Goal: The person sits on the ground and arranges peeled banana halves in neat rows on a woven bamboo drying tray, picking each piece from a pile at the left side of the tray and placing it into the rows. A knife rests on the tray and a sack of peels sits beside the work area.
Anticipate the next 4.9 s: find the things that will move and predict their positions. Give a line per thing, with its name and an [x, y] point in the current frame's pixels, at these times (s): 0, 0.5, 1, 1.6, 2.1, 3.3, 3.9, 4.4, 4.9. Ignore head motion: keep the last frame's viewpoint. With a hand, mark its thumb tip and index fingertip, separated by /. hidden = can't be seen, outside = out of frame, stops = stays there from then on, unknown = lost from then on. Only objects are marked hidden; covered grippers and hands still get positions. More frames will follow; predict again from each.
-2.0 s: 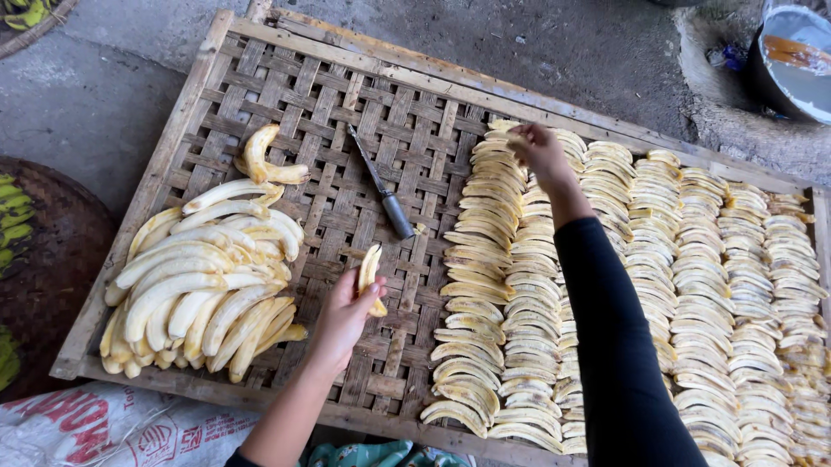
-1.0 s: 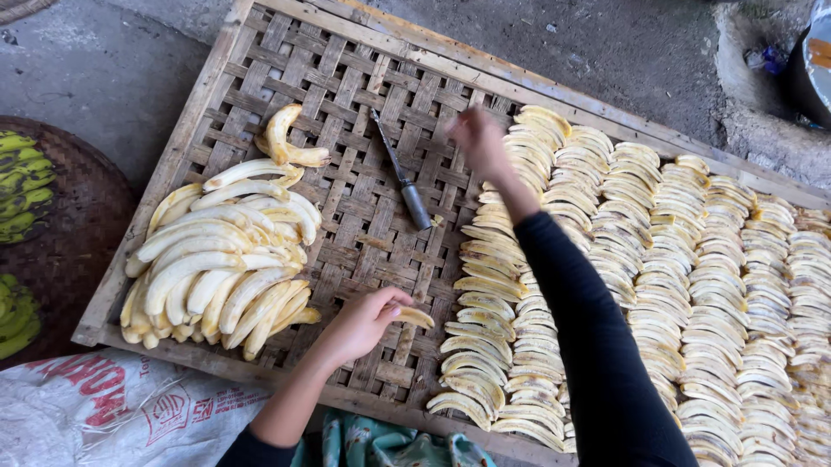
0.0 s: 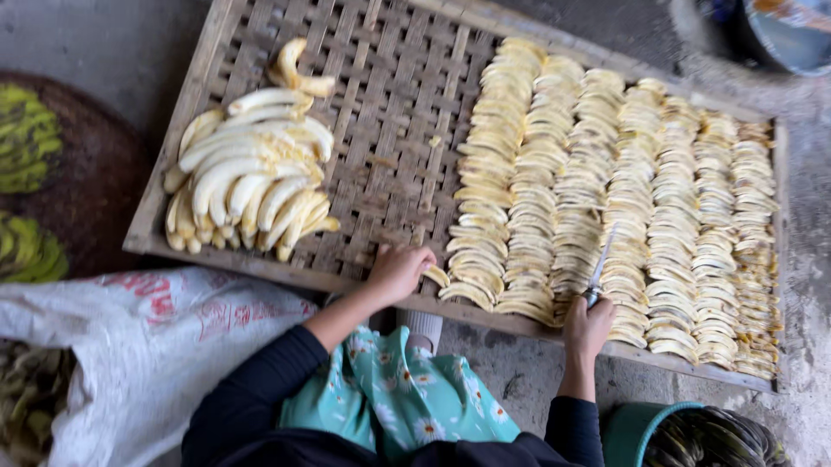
peeled banana slice: [436, 274] [415, 277] [397, 273] stops
peeled banana slice: hidden hidden hidden hidden hidden [362, 219] [393, 217] [409, 230] [399, 233]
peeled banana slice: hidden hidden hidden hidden hidden [368, 219] [382, 205] [374, 197] [372, 197]
peeled banana slice: hidden hidden hidden hidden hidden [356, 215] [369, 196] [358, 193] [356, 193]
left hand: [430, 264]/[431, 263] [404, 263]/[403, 262] [362, 226]/[368, 210] [179, 184]/[161, 163] [290, 192]/[292, 193] [377, 246]/[350, 226] [389, 187]/[390, 189] [378, 188]/[375, 188] [378, 190]/[371, 189]
right hand: [585, 298]/[594, 300] [587, 303]/[598, 307] [582, 290]/[600, 293] [311, 192]/[266, 152] [303, 191]/[281, 167] [403, 237]/[404, 228] [389, 226]/[387, 211] [414, 218]/[420, 213] [405, 227]/[410, 220]

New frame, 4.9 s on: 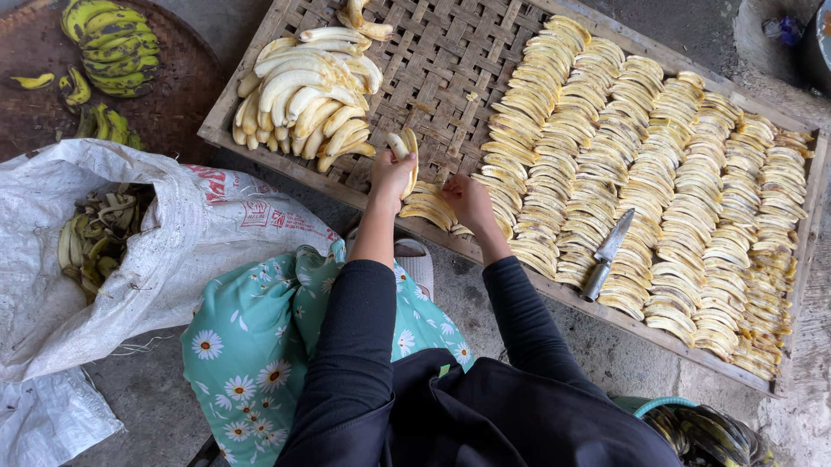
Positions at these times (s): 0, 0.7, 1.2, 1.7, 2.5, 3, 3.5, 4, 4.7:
peeled banana slice: [410, 156] [458, 156] [437, 183] [439, 181] hidden hidden hidden hidden hidden
peeled banana slice: [397, 147] [390, 148] [421, 159] [443, 167] [448, 174] [448, 174] hidden hidden hidden
peeled banana slice: hidden hidden hidden hidden hidden hidden [404, 138] [474, 76] [444, 113]
peeled banana slice: hidden hidden hidden hidden hidden hidden [392, 105] [402, 16] [403, 97]
left hand: [417, 149]/[411, 148] [416, 152]/[400, 149] [416, 161]/[411, 150] [367, 157]/[363, 112] [345, 134]/[334, 116] [359, 135]/[332, 125] [396, 105]/[402, 114] [448, 40]/[443, 45] [450, 95]/[438, 96]
right hand: [436, 187]/[442, 182] [456, 152]/[449, 149] [438, 169]/[435, 160] [460, 161]/[458, 155] [355, 159]/[359, 128] [356, 159]/[359, 131] [407, 141]/[409, 139] [494, 67]/[465, 67] [440, 106]/[436, 118]

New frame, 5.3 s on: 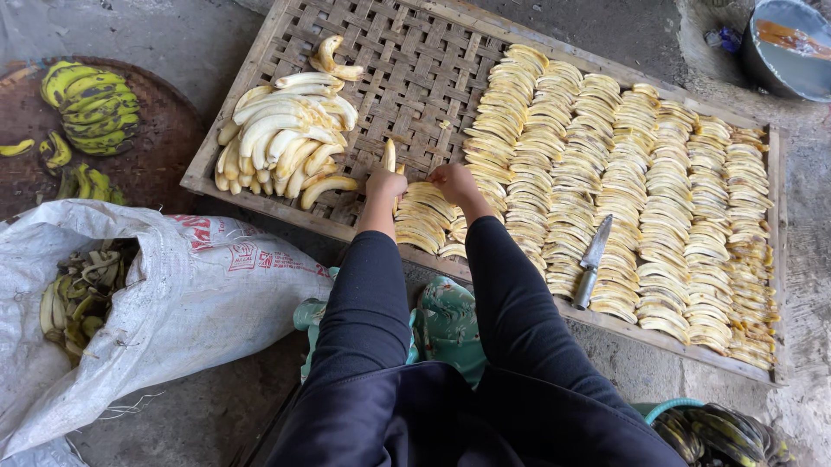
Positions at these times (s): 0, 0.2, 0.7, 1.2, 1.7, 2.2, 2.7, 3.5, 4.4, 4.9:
peeled banana slice: [399, 173] [400, 169] [422, 167] [430, 180] hidden hidden hidden hidden hidden hidden
peeled banana slice: [390, 156] [389, 150] [389, 141] [410, 158] [440, 136] [421, 143] [384, 138] [425, 159] hidden hidden
peeled banana slice: hidden hidden hidden hidden hidden [449, 154] [428, 173] [430, 172] hidden hidden
peeled banana slice: hidden hidden hidden hidden hidden hidden hidden hidden [368, 158] [422, 145]
peeled banana slice: [327, 185] [327, 185] [327, 185] [327, 185] [327, 185] [327, 185] [327, 185] [327, 185] [335, 167] [385, 121]
left hand: [404, 181]/[399, 183] [412, 172]/[398, 172] [408, 157]/[399, 159] [408, 179]/[398, 174] [442, 141]/[445, 155] [440, 144]/[428, 145] [400, 121]/[398, 139] [358, 177]/[360, 156] [366, 167]/[355, 146] [399, 114]/[379, 118]
right hand: [425, 180]/[419, 174] [420, 182]/[417, 175] [429, 155]/[431, 145] [438, 177]/[427, 165] [433, 121]/[435, 122] [428, 142]/[431, 133] [439, 166]/[439, 162] [433, 145]/[430, 140] [369, 140]/[365, 143] [420, 135]/[428, 128]

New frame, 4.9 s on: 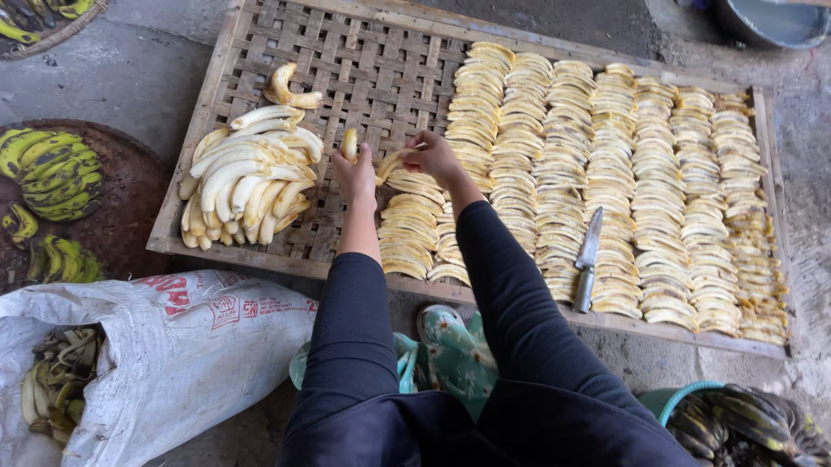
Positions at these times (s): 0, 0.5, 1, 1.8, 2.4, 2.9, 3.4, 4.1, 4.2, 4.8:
peeled banana slice: [393, 160] [417, 166] [424, 178] hidden hidden hidden hidden hidden hidden hidden
peeled banana slice: [349, 144] [376, 156] [390, 144] [407, 162] [408, 152] stops
left hand: [365, 131]/[346, 138] [369, 134]/[385, 142] [405, 147]/[405, 143] [269, 185]/[255, 167] [288, 370]/[295, 362] [218, 254]/[212, 228] [96, 348]/[70, 318] [249, 186]/[267, 197] [279, 192]/[289, 194] [250, 214]/[240, 208]
right hand: [391, 150]/[397, 141] [423, 159]/[423, 153] [411, 149]/[406, 138] [416, 141]/[411, 140] [504, 263]/[492, 253] [476, 298]/[476, 292] [464, 303]/[456, 291] [386, 215]/[385, 205] [358, 189]/[357, 176] [224, 185]/[218, 141]

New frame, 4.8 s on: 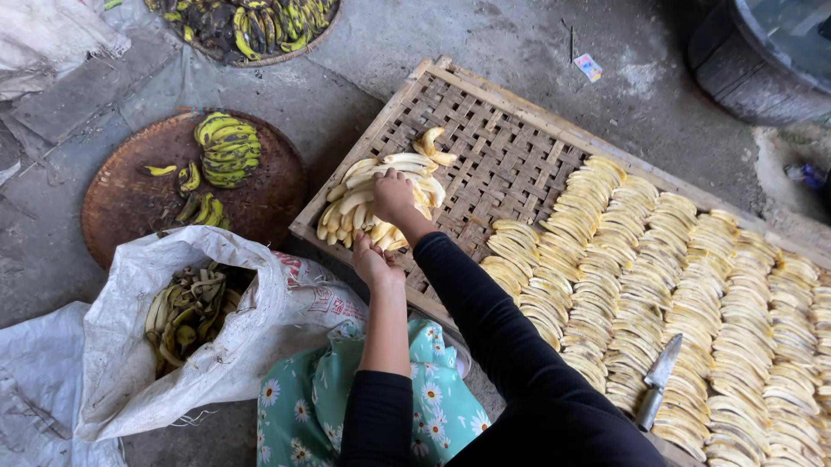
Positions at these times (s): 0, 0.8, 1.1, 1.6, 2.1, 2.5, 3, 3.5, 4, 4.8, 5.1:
peeled banana slice: hidden [457, 242] [506, 219] [509, 227] hidden hidden hidden hidden hidden hidden hidden
peeled banana slice: hidden [442, 266] [441, 268] [445, 257] [477, 231] [513, 211] [516, 218] [526, 216] hidden hidden hidden
peeled banana slice: hidden [435, 272] [434, 272] [435, 265] [430, 276] [442, 266] [448, 268] [453, 260] [521, 209] [524, 213] hidden
peeled banana slice: hidden [433, 272] [433, 272] [435, 263] [432, 273] [442, 265] [447, 266] [443, 270] [446, 276] [518, 191] [532, 203]
left hand: [363, 233]/[356, 226] [436, 256]/[438, 255] [446, 265]/[438, 256] [452, 269]/[449, 264] [427, 260]/[432, 260] [433, 257]/[441, 252] [440, 261]/[442, 256] [438, 268]/[434, 265] [440, 270]/[441, 260] [455, 269]/[427, 251] [454, 268]/[436, 254]
right hand: [361, 204]/[370, 170] [465, 239]/[461, 236] [504, 204]/[501, 199] [500, 221]/[501, 210] [482, 212]/[477, 208] [513, 202]/[511, 192] [524, 214]/[525, 205] [461, 264]/[454, 252] [518, 204]/[516, 197] [524, 189]/[522, 181] [548, 205]/[544, 198]

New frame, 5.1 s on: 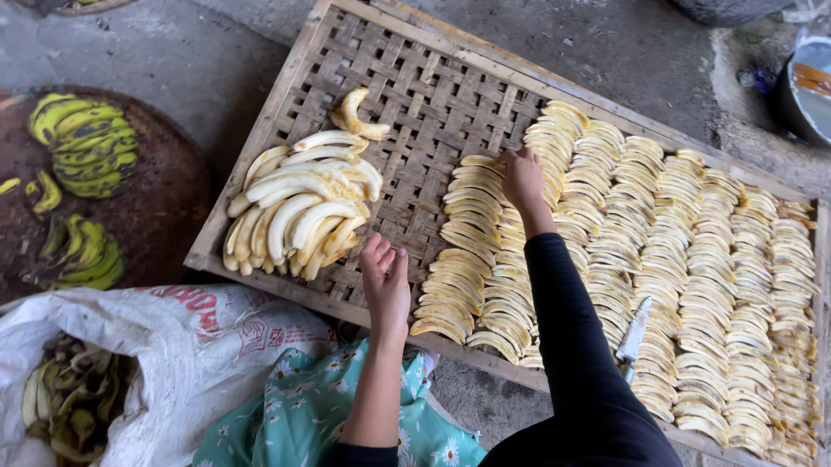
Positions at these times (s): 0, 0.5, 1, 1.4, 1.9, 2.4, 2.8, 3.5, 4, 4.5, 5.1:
small bunch of peeled bananas: hidden [281, 181] [291, 171] [325, 217] [347, 296] [346, 285] stops
peeled banana slice: hidden hidden hidden hidden hidden [376, 226] [392, 231] [482, 146] [487, 152] [487, 152] hidden
peeled banana slice: hidden hidden hidden hidden hidden [386, 250] [401, 260] [397, 260] [406, 260] [479, 137] [490, 142]
left hand: [402, 252]/[380, 236] [325, 267]/[313, 261] [321, 263]/[309, 259] [334, 236]/[352, 225] [368, 270]/[354, 278] [379, 263]/[363, 271] [384, 253]/[350, 270] [393, 255]/[392, 250] [389, 258]/[393, 253] [397, 261]/[388, 249] [338, 289]/[320, 286]
right hand: [501, 156]/[495, 148] [289, 190]/[288, 150] [311, 183]/[300, 142] [353, 222]/[344, 197] [379, 241]/[364, 218] [382, 244]/[384, 226] [395, 250]/[393, 238] [480, 135]/[482, 126] [438, 191]/[432, 173] [479, 123]/[475, 118] [342, 263]/[349, 229]

